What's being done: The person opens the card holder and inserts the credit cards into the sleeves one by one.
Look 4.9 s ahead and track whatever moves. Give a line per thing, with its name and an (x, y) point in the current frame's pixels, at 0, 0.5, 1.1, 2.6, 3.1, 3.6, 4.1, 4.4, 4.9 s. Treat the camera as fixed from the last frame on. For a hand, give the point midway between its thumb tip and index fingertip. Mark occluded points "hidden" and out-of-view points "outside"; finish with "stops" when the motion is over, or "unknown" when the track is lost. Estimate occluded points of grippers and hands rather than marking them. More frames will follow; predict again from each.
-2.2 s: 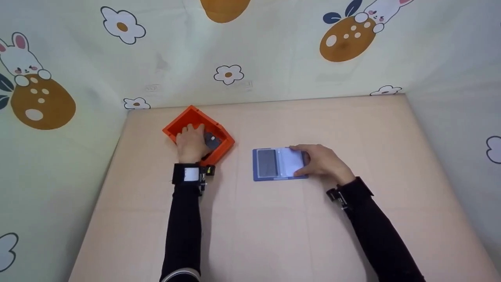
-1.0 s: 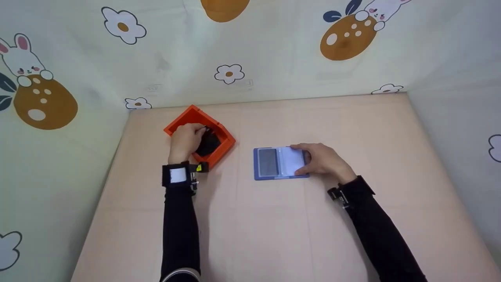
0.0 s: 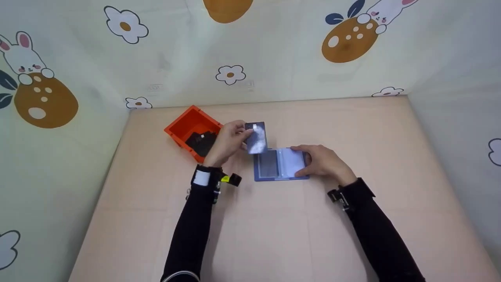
black credit card: (255, 137) (264, 141) (281, 147) (301, 138) (289, 151) (285, 160) (284, 163) stops
left hand: (248, 135) (258, 139) (272, 147) (273, 167) stops
right hand: (290, 164) (291, 164) (290, 153) (299, 136) (287, 149) (287, 154) (282, 160) stops

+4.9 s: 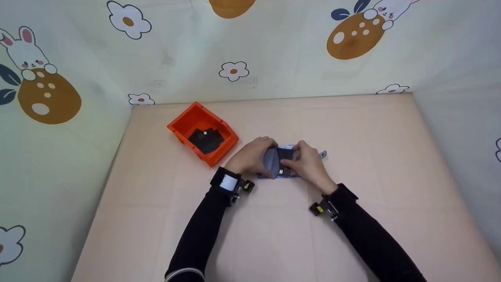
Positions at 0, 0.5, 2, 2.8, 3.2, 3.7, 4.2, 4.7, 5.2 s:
black credit card: (285, 161) (282, 160) (273, 159) stops
left hand: (275, 164) (275, 164) (274, 165) (274, 165) (275, 164) (210, 115) (212, 143) (210, 149) (214, 137)
right hand: (285, 158) (281, 157) (275, 166) (286, 160) (295, 161) stops

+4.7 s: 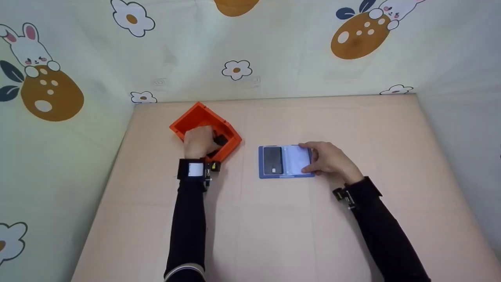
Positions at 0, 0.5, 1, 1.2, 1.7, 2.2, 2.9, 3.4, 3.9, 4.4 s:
black credit card: (220, 140) (217, 133) (206, 114) (213, 119) (222, 121) (241, 125) (246, 122) (246, 120) (261, 135) (280, 155)
left hand: (212, 148) (216, 136) (207, 104) (210, 106) (217, 113) (235, 120) (240, 121) (238, 120) (257, 130) (274, 151)

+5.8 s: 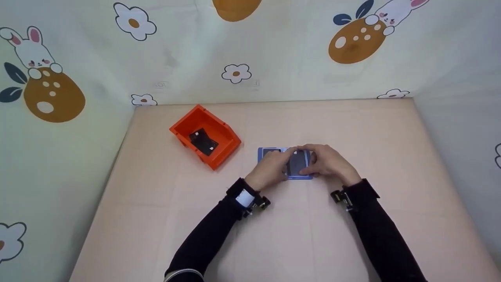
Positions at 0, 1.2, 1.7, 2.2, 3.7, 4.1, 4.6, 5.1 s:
black credit card: (200, 139) (200, 139) (200, 139) (200, 139) (211, 134) (210, 127) (216, 118) (243, 123)
left hand: (289, 165) (278, 166) (274, 160) (260, 157) (213, 137) (212, 127) (213, 114) (242, 125)
right hand: (296, 163) (295, 161) (277, 171) (293, 164) stops

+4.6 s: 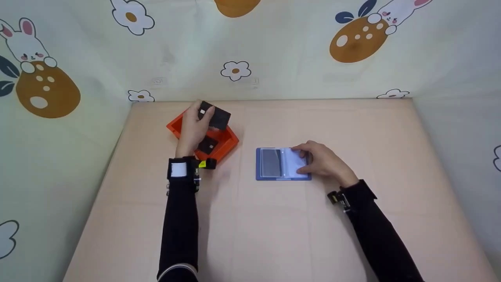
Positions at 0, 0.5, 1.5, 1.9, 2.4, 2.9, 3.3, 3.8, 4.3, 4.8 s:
black credit card: (214, 116) (243, 122) (287, 155) (290, 156) (291, 153) (291, 156) (291, 157) (296, 153) (301, 151) (300, 155)
left hand: (212, 111) (241, 123) (285, 151) (288, 154) (271, 165) stops
right hand: (293, 164) (292, 164) (294, 152) (287, 152) (292, 150) (291, 153) (291, 154) (295, 151) stops

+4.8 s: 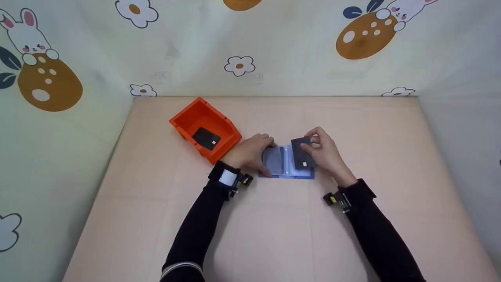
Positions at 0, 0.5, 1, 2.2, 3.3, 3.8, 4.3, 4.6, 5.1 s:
black credit card: (303, 153) (293, 157) (290, 159) (284, 159) (274, 159) stops
left hand: (272, 164) (272, 163) (272, 163) (272, 163) (272, 163) (272, 163) (272, 163) (272, 163) (227, 136)
right hand: (300, 144) (295, 149) (291, 154) (284, 158) (281, 158) (283, 159) (293, 164) (302, 163) (302, 163)

